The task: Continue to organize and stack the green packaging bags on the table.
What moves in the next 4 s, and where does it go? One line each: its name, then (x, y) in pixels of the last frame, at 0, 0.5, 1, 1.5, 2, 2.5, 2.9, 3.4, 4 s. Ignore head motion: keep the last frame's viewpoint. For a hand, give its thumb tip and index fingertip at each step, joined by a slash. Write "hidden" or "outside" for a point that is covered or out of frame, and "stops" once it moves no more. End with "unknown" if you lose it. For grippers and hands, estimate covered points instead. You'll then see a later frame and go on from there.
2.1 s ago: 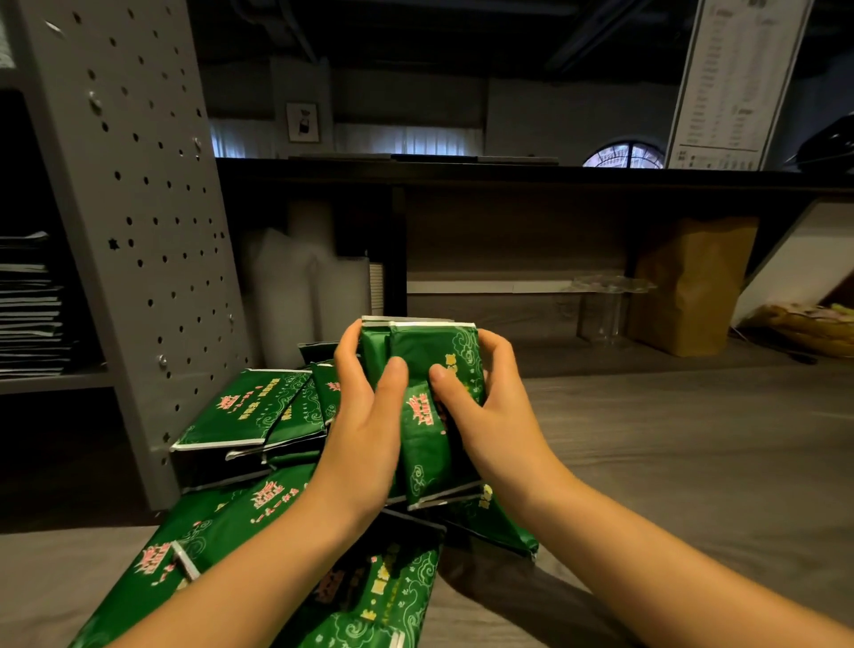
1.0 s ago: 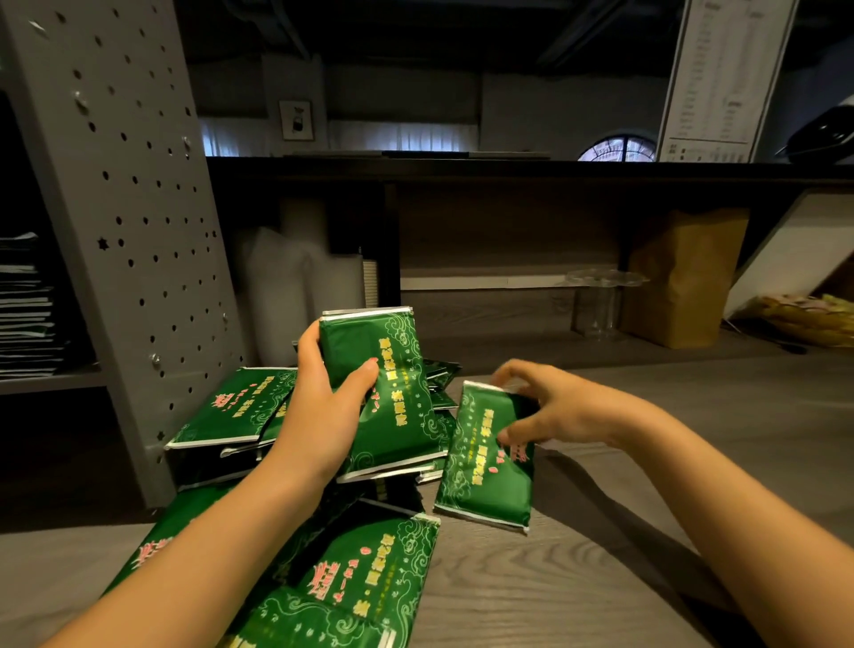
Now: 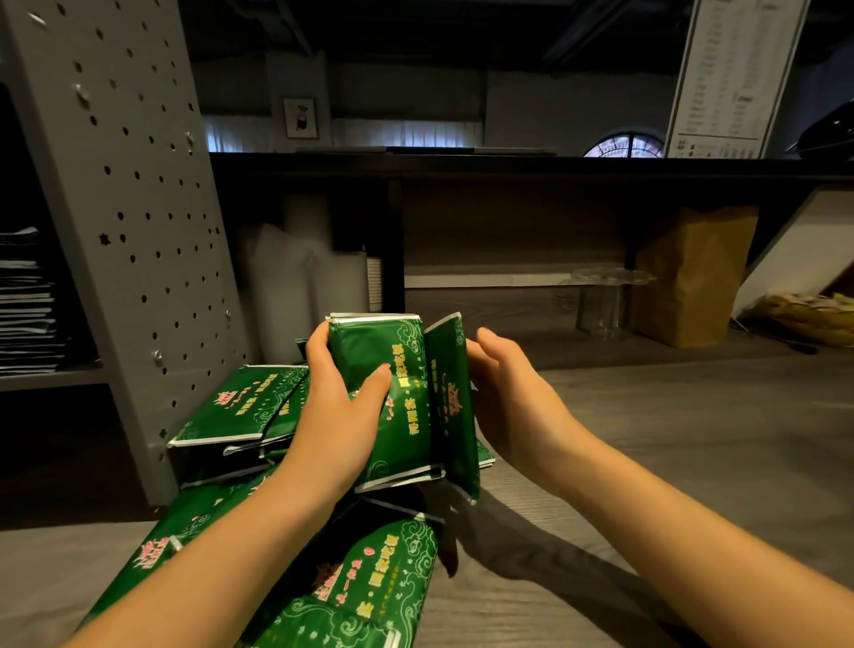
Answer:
stack of green packaging bags: (384, 398) (391, 400) (416, 414) (371, 373) (303, 343) (323, 354) (348, 364) (344, 379) (382, 386)
green packaging bag: (454, 405) (461, 407) (420, 409) hidden hidden hidden hidden hidden hidden
green packaging bag: hidden hidden hidden hidden (425, 399) (439, 402) (488, 364) (407, 368) hidden
left hand: (388, 357)/(348, 308) (384, 352)/(360, 308) (420, 358)/(384, 310) (371, 334)/(320, 287) (302, 308)/(243, 271) (323, 320)/(271, 280) (353, 331)/(311, 288) (344, 331)/(341, 305) (384, 349)/(333, 304)
right hand: (451, 337)/(406, 356) (437, 364)/(452, 336) (416, 362)/(439, 318) (434, 306)/(415, 292) (394, 359)/(393, 357) (422, 416)/(437, 368) (483, 353)/(485, 343) (404, 358)/(400, 314) (427, 340)/(428, 306)

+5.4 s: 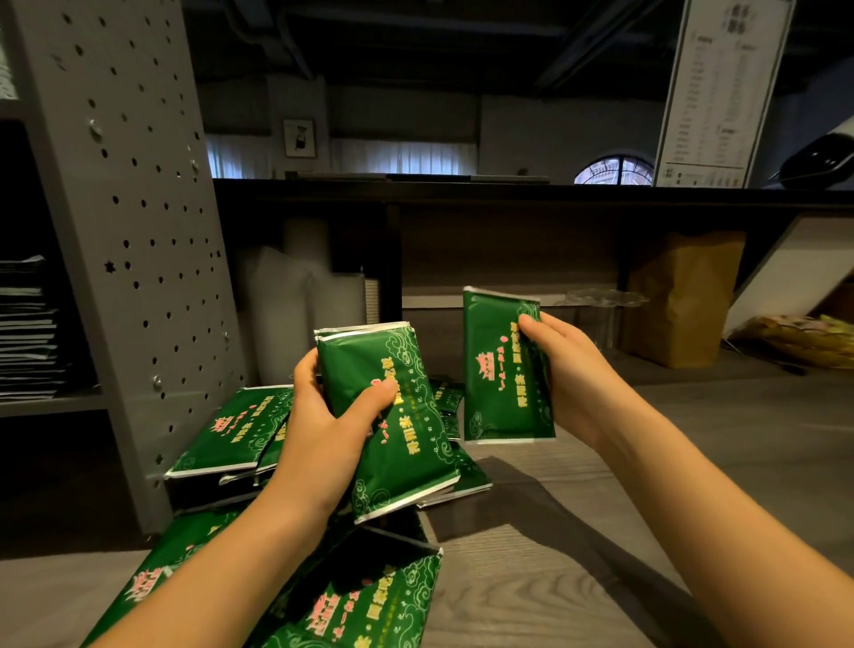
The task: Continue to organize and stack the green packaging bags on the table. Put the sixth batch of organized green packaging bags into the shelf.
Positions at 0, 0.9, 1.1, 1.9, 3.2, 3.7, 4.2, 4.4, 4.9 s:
stack of green packaging bags: (387, 417) (399, 439) (397, 429) (489, 447) (574, 540) (343, 422) outside outside outside
green packaging bag: (507, 366) (408, 439) hidden hidden hidden hidden hidden hidden hidden
left hand: (392, 381)/(346, 343) (436, 393)/(368, 347) (428, 398)/(368, 345) (489, 425)/(483, 391) (620, 507)/(524, 429) (303, 502)/(227, 294) outside outside outside
right hand: (511, 321)/(488, 326) (415, 374)/(411, 337) (417, 365)/(418, 317) (508, 429)/(553, 305) (554, 532)/(582, 376) (271, 358)/(296, 314) outside outside outside

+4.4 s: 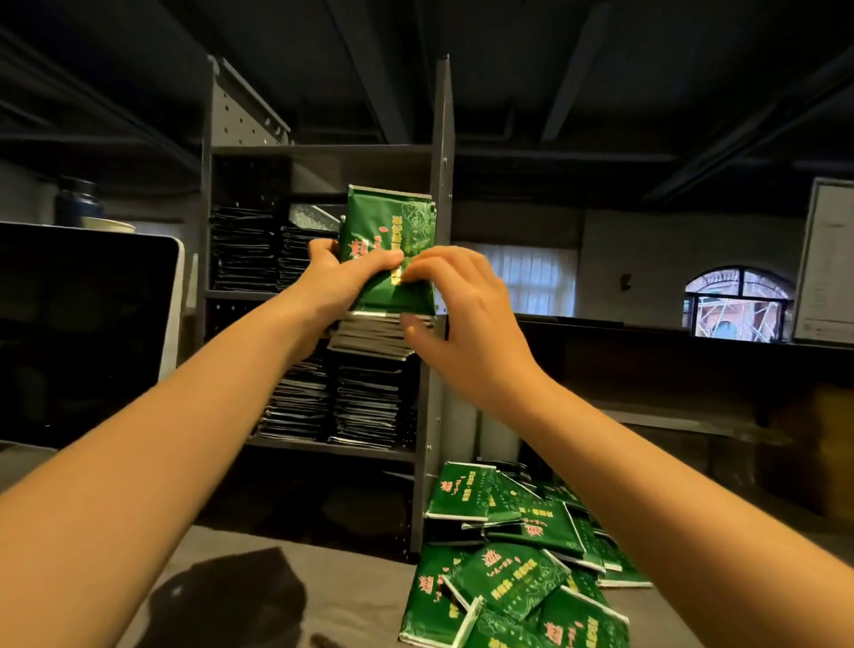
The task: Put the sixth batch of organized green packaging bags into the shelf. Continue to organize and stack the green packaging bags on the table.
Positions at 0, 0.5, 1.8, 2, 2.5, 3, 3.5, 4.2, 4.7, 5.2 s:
stack of green packaging bags: (387, 267) (383, 257) (371, 260) stops
bundle of green packaging bags: (500, 632) (500, 632) (500, 632) (500, 632) (500, 632) outside outside (587, 444) (513, 438) (540, 460)
green packaging bag: hidden hidden hidden hidden hidden hidden hidden hidden (550, 519) (608, 500)
left hand: (398, 254)/(353, 251) (397, 221)/(399, 251) (390, 320)/(370, 269) (411, 368)/(408, 319) (486, 555)/(489, 486) (549, 637)/(532, 562) (619, 615)/(588, 547) (585, 437)/(553, 395) (508, 434)/(488, 390) (534, 451)/(537, 425)
right hand: (403, 318)/(403, 272) (384, 335)/(386, 237) (403, 309)/(394, 261) (445, 362)/(434, 334) (519, 527)/(509, 506) (548, 629)/(556, 612) (640, 631)/(614, 575) (598, 445)/(591, 418) (527, 490)/(515, 461) (601, 488)/(604, 481)

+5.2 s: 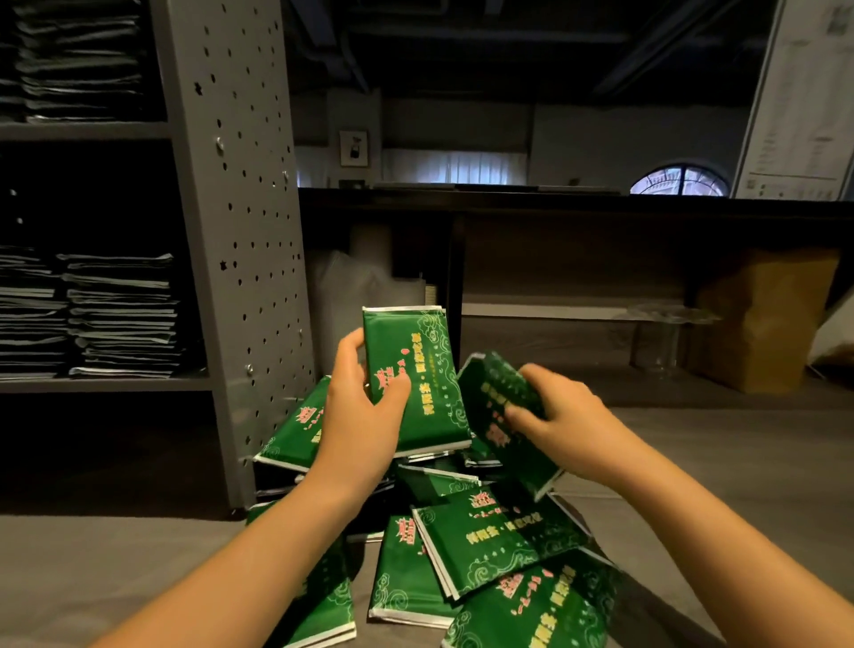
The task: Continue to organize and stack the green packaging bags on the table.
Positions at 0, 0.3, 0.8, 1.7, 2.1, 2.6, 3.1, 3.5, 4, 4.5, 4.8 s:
bundle of green packaging bags: (414, 381) (412, 392) (443, 408) (393, 389) (404, 397) (409, 411) (428, 409) (385, 379) (392, 385) (403, 393) (417, 405)
green packaging bag: (510, 421) (526, 353) (452, 407) hidden hidden hidden hidden hidden hidden hidden hidden
green packaging bag: (500, 534) (500, 534) (500, 534) (521, 531) (531, 393) (454, 418) (451, 412) hidden hidden hidden hidden
green packaging bag: hidden hidden hidden hidden hidden hidden hidden (484, 411) (532, 425) (544, 428) (561, 446)
left hand: (404, 370)/(400, 332) (406, 379)/(405, 343) (450, 393)/(418, 337) (382, 379)/(348, 331) (402, 386)/(380, 345) (412, 375)/(400, 349) (432, 385)/(406, 342) (378, 361)/(341, 314) (384, 368)/(346, 320) (398, 375)/(364, 327) (412, 384)/(384, 334)
right hand: (501, 406)/(506, 397) (525, 347)/(523, 321) (457, 401)/(466, 343) (509, 519)/(491, 459) (512, 393)/(529, 394) (448, 414)/(433, 384) (439, 415)/(470, 342) (506, 418)/(490, 388) (525, 443)/(558, 468) (550, 431)/(554, 415) (556, 456)/(576, 411)

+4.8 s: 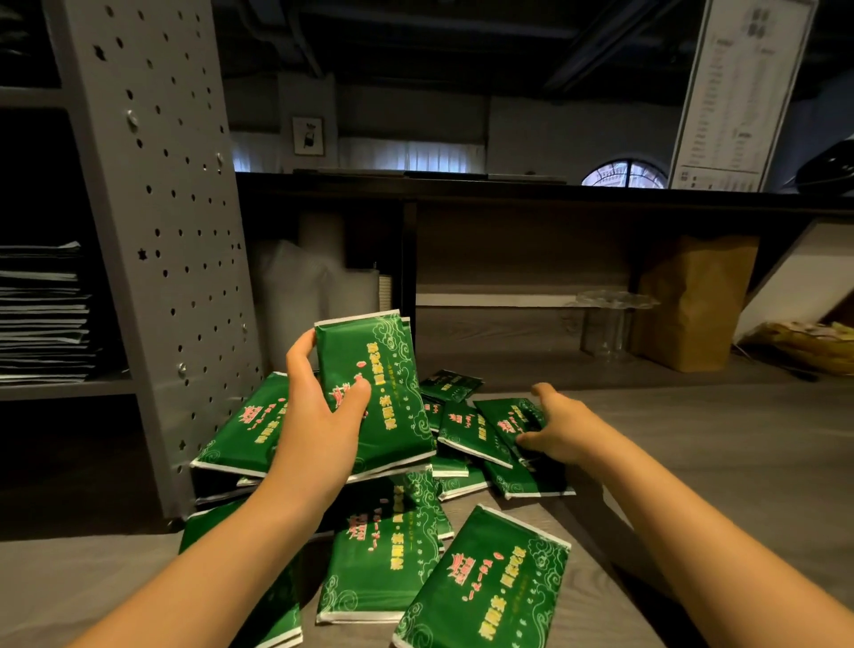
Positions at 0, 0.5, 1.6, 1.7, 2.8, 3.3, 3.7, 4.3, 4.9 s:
bundle of green packaging bags: (374, 394) (390, 401) (372, 393) (371, 393) (360, 402) (385, 397) (382, 400) (386, 404) (398, 418)
green packaging bag: (518, 428) (526, 366) hidden hidden hidden hidden hidden hidden hidden
green packaging bag: (472, 433) (472, 433) (472, 433) (478, 435) (391, 392) hidden hidden hidden hidden
green packaging bag: (534, 474) (534, 474) (534, 474) (534, 474) (534, 474) (517, 463) (510, 459) (496, 364) (407, 418)
left hand: (364, 372)/(333, 322) (375, 378)/(351, 337) (370, 373)/(323, 315) (368, 372)/(323, 315) (351, 358)/(338, 323) (382, 376)/(328, 312) (378, 378)/(333, 315) (377, 383)/(344, 325) (400, 380)/(365, 324)
right hand: (513, 438)/(532, 393) (532, 363)/(539, 314) (510, 390)/(497, 390) (496, 401)/(498, 403) (427, 389)/(426, 329) (449, 371)/(439, 338) (488, 446)/(512, 416) (487, 350)/(474, 351) (405, 388)/(416, 339)

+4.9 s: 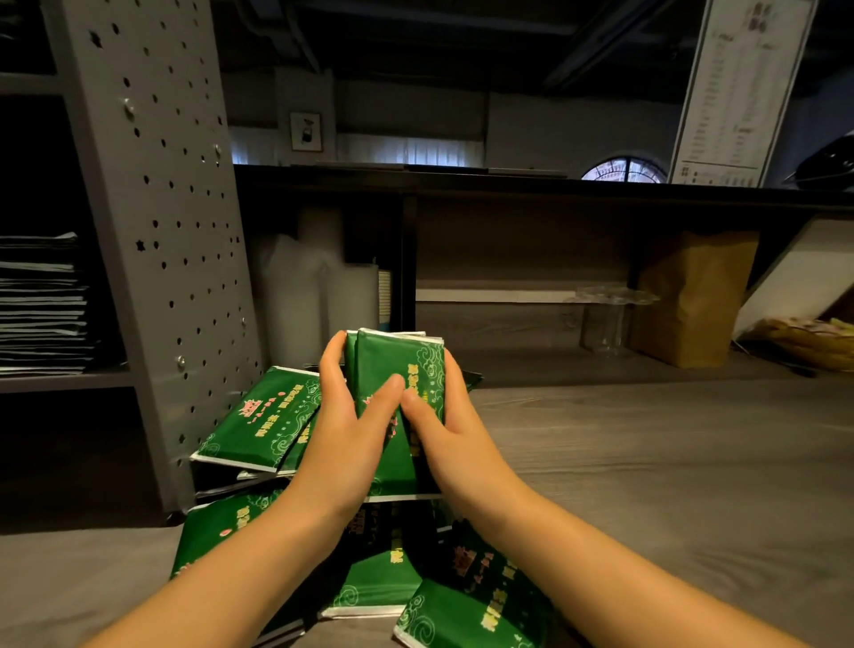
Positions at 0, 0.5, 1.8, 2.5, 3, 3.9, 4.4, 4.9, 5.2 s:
bundle of green packaging bags: (394, 415) (385, 406) (397, 424) (420, 427) (361, 392) (372, 405) (382, 413) (385, 411) (389, 417)
green packaging bag: (476, 591) (476, 591) (503, 408) (426, 431) hidden hidden hidden hidden hidden
green packaging bag: hidden (480, 465) (480, 465) (480, 465) (453, 454) (511, 453) (525, 461) (524, 456) (490, 402)
left hand: (396, 378)/(361, 321) (383, 376)/(351, 320) (397, 395)/(379, 339) (420, 389)/(379, 329) (357, 361)/(310, 307) (368, 369)/(326, 316) (385, 377)/(339, 322) (384, 373)/(340, 322) (390, 378)/(351, 331)
right hand: (401, 386)/(412, 336) (464, 416)/(459, 416) (482, 349)/(483, 330) (491, 336)/(480, 316) (431, 457)/(420, 440) (476, 435)/(505, 449) (481, 461)/(509, 376) (484, 446)/(501, 354) (475, 360)/(497, 301)

